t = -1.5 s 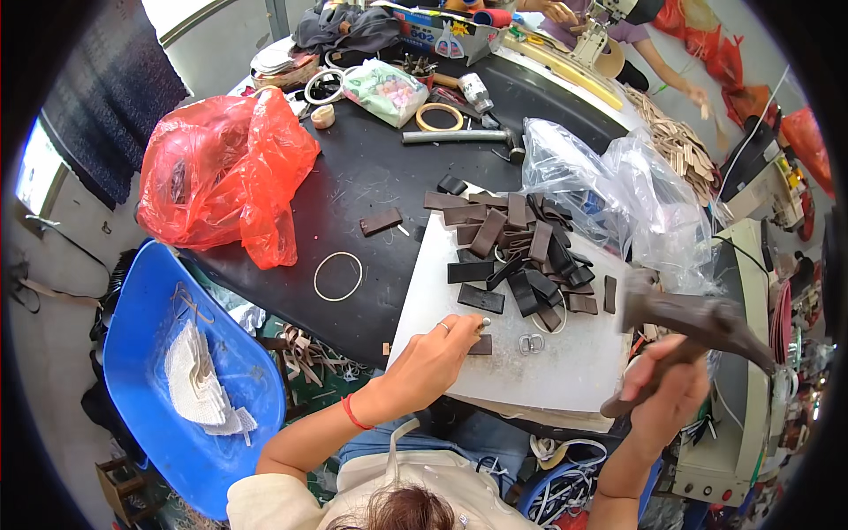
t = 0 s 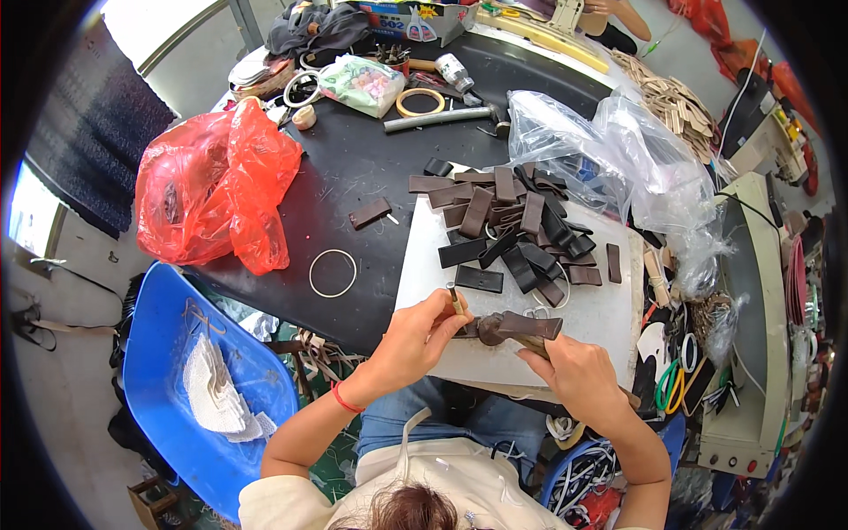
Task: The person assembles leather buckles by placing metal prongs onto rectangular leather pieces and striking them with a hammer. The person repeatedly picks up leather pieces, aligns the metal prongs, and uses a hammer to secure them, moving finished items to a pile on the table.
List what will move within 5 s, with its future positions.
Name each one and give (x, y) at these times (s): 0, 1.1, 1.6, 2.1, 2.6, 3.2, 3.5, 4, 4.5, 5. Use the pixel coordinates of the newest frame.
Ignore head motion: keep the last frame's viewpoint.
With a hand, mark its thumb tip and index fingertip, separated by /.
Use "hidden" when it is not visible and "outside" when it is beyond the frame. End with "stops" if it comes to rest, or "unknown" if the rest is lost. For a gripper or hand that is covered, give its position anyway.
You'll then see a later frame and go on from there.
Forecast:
hammer with wooden handle: (541, 344) (613, 344) stops
slim metal hole punch: (457, 301) (397, 239) (381, 248) stops
silver metal buckle: (537, 314) (537, 314) (539, 341) (514, 386) (515, 376) (509, 380) (513, 369) (512, 377) hidden hidden
brown leather piece: (466, 329) (466, 329) (476, 336) (513, 362) (511, 366) (513, 374) (514, 365) (519, 367) (512, 366) (503, 362)
left hand: (460, 319)/(457, 313) (391, 261)/(386, 247) (455, 346)/(457, 323) (494, 376)/(505, 355) (506, 388)/(509, 356) (507, 389)/(515, 369) (505, 374)/(509, 352) (500, 372)/(512, 354) (504, 382)/(509, 348) (502, 371)/(505, 348)
right hand: (523, 356)/(552, 352) (548, 341)/(561, 321) (546, 356)/(550, 335) (522, 392)/(526, 377) (526, 368)/(543, 335) (527, 377)/(519, 371) (529, 370)/(522, 361) (526, 380)/(521, 355) (509, 376)/(521, 365) (523, 366)/(520, 357)

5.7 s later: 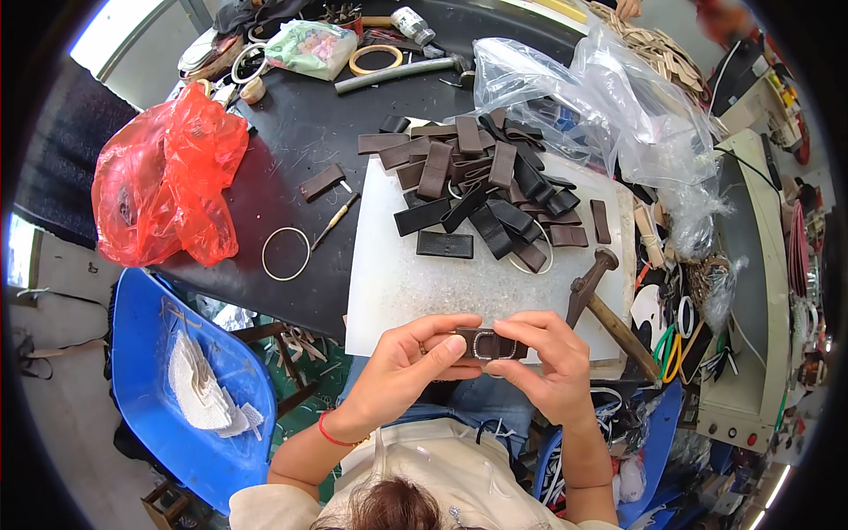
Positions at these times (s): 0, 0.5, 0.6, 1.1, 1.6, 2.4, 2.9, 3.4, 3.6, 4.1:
hammer with wooden handle: (606, 313) (606, 313) (606, 313) (606, 313) (606, 313) (620, 344) (663, 314) (563, 336) (564, 337) (605, 307)
slim metal hole punch: (335, 221) (335, 221) (335, 221) (335, 221) (322, 213) (460, 287) (521, 304) (475, 281) (480, 286) (508, 295)
silver metal buckle: (485, 344) (263, 225) stops
brown leather piece: (490, 344) (265, 226) stops
black leather piece: (492, 232) (490, 231) (493, 231) (489, 315) (497, 319) stops
black leather piece: (421, 216) (421, 216) (421, 216) (428, 239) (423, 252) stops
left hand: (464, 341)/(476, 316) (249, 224)/(245, 205) (269, 217)/(266, 197) (408, 259)/(420, 247) (317, 220)/(321, 203) (474, 298)/(472, 286) (502, 320)/(515, 298) (483, 297)/(481, 283) (487, 305)/(484, 293) (502, 319)/(505, 296)
right hand: (489, 369)/(498, 323) (500, 266)/(511, 232) (503, 256)/(509, 228) (492, 315)/(497, 276) (554, 287)/(570, 257) (604, 351)/(618, 344) (632, 335)/(638, 326) (555, 355)/(588, 352) (554, 355)/(587, 351) (591, 330)/(620, 332)

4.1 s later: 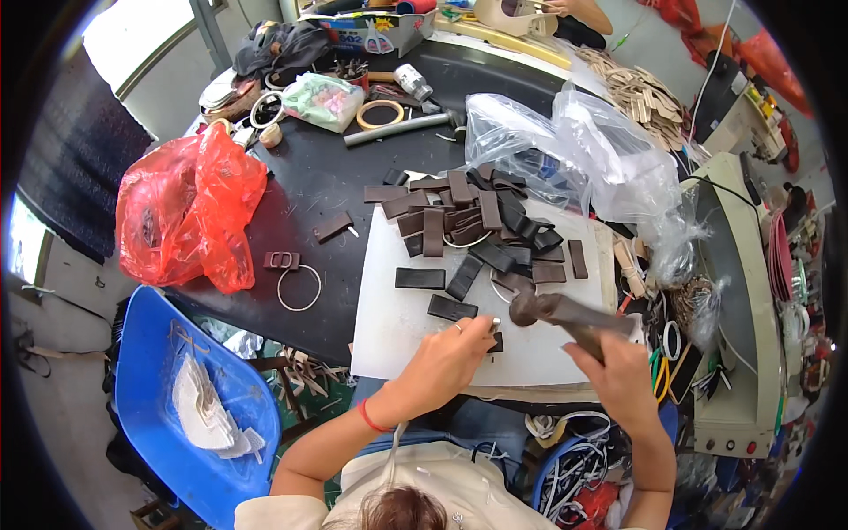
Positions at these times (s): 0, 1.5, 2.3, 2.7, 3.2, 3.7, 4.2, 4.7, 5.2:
hammer with wooden handle: (580, 331) (547, 290) (484, 313) (588, 234) (516, 327) (526, 316) (481, 320) (483, 320) (474, 265)
slim metal hole punch: (493, 325) (427, 290) (403, 279) (436, 293) (409, 255) (396, 292) (376, 286) (385, 284) (420, 290)
brown leather piece: (433, 232) (433, 232) (433, 232) (433, 232) (433, 232) (403, 295) (384, 295) stops
left hand: (488, 345)/(490, 325) (421, 303)/(416, 288) (410, 292)/(406, 282) (423, 310)/(419, 298) (421, 277)/(416, 256) (399, 301)/(395, 285) (386, 291)/(387, 280) (394, 293)/(392, 285) (418, 305)/(414, 287)
right hand: (568, 352)/(595, 352) (548, 323)/(555, 312) (483, 335)/(514, 326) (547, 290)/(568, 293) (516, 347)/(542, 341) (519, 343)/(532, 331) (481, 347)/(510, 336) (487, 344)/(502, 331) (476, 298)/(509, 287)

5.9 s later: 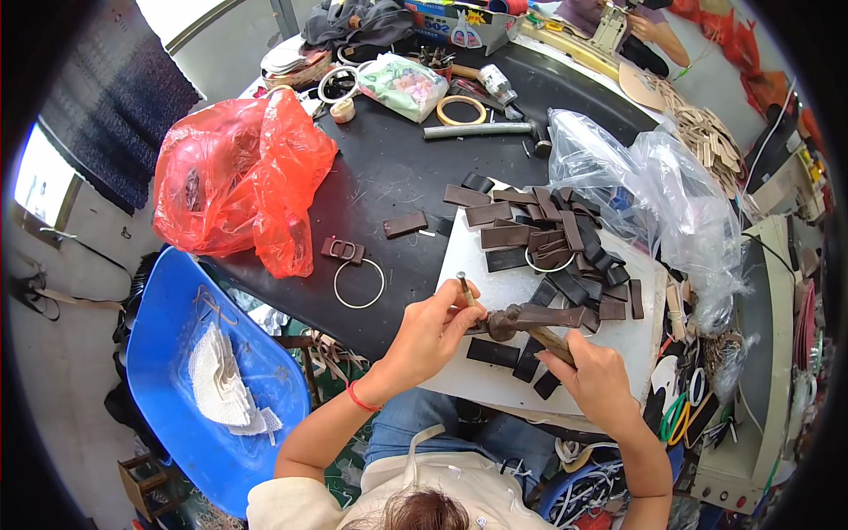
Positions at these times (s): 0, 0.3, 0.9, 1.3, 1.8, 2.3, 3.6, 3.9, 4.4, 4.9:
hammer with wooden handle: (549, 338) (709, 296) (636, 380) (638, 381) (638, 381) (638, 381) (633, 376) (652, 380) (576, 312) (549, 335)
slim metal hole punch: (468, 294) (502, 323) (482, 303) hidden hidden hidden (453, 286) (461, 291) (500, 304) (467, 287)
black leather piece: (550, 382) (550, 382) (550, 382) (408, 297) (398, 275) (390, 257) stops
brown leather piece: (477, 323) (477, 323) (498, 325) (450, 287) (403, 250) (370, 224) stops
brown leather piece: (404, 224) (404, 224) (404, 224) (404, 224) (411, 221) (486, 352) stops
black leather piece: (542, 295) (542, 295) (542, 295) (542, 295) (542, 295) (538, 332) (536, 376) stops
left hand: (475, 311)/(473, 301) (487, 336)/(490, 322) (491, 350)/(491, 293) (382, 307)/(394, 274) (401, 224)/(410, 209) (476, 343)/(489, 325) (464, 294)/(462, 280) (474, 302)/(472, 293) (495, 316)/(498, 301) (477, 303)/(475, 289)
right hand: (543, 358)/(573, 351) (674, 314)/(663, 338) (613, 399)/(634, 387) (392, 337)/(400, 291) (399, 431)/(401, 381) (516, 371)/(524, 340) (632, 394)/(644, 382) (633, 389)/(644, 384) (586, 317)/(613, 321) (537, 347)/(570, 347)

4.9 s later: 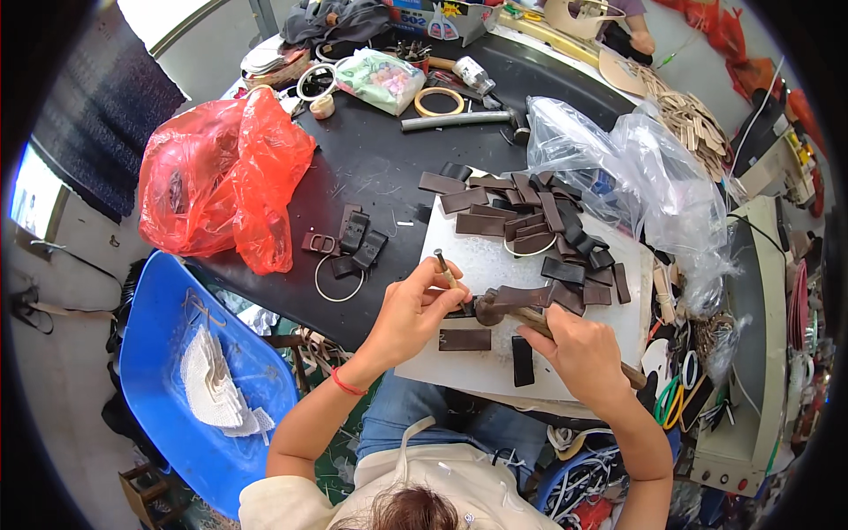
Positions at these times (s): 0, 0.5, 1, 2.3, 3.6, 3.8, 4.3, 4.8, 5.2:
hammer with wooden handle: (533, 319) (629, 269) (536, 325) (535, 354) (623, 377) (628, 382) (580, 382) (584, 377) (614, 363)
slim metal hole punch: (448, 274) (487, 299) (438, 271) (441, 298) (538, 357) (519, 368) (509, 330) (505, 319) (526, 336)
left hand: (459, 290)/(457, 276) (468, 314)/(475, 296) (457, 293)/(453, 275) (459, 319)/(457, 306) (517, 355)/(535, 345) (517, 359)/(530, 339) (514, 343)/(523, 325) (513, 336)/(514, 325) (527, 353)/(530, 338)
right hand: (522, 332)/(556, 331) (599, 302)/(618, 308) (524, 336)/(557, 337) (525, 364)/(556, 361) (606, 390)/(619, 391) (608, 393)/(618, 394) (567, 391)/(592, 392) (567, 386)/(589, 380) (618, 363)/(630, 362)

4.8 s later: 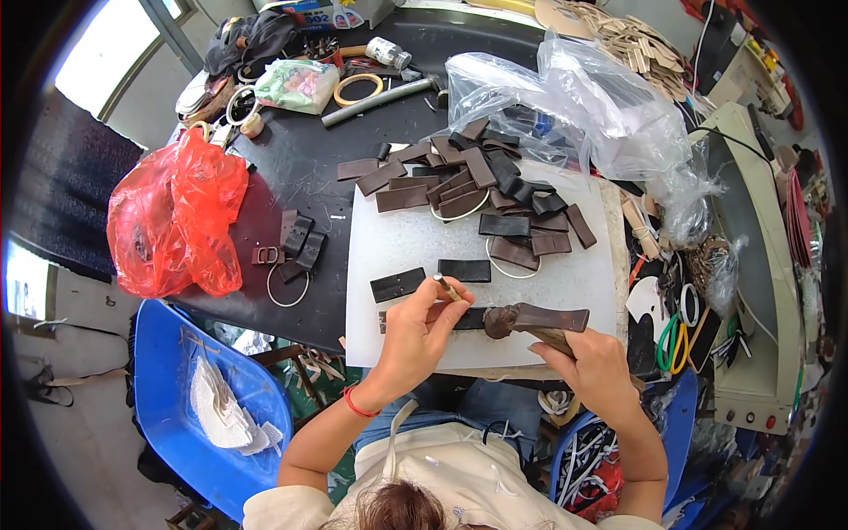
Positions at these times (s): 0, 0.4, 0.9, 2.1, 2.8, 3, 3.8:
hammer with wooden handle: (553, 337) (567, 319) (544, 331) (545, 333) (728, 244) (566, 240) (583, 245)
slim metal hole punch: (450, 290) (476, 304) (452, 282) (447, 229) (485, 256) (478, 244) (471, 252)
left hand: (462, 306)/(463, 295) (482, 322)/(480, 306) (465, 300)/(462, 285) (457, 235)/(456, 221) (473, 268)/(473, 255) (470, 258)/(468, 245) (469, 271)/(469, 263)
right hand: (536, 350)/(561, 339) (574, 318)/(591, 314) (536, 345)/(566, 344) (534, 348)/(564, 343) (665, 245)/(657, 263) (548, 266)/(579, 264) (578, 266)/(600, 275)

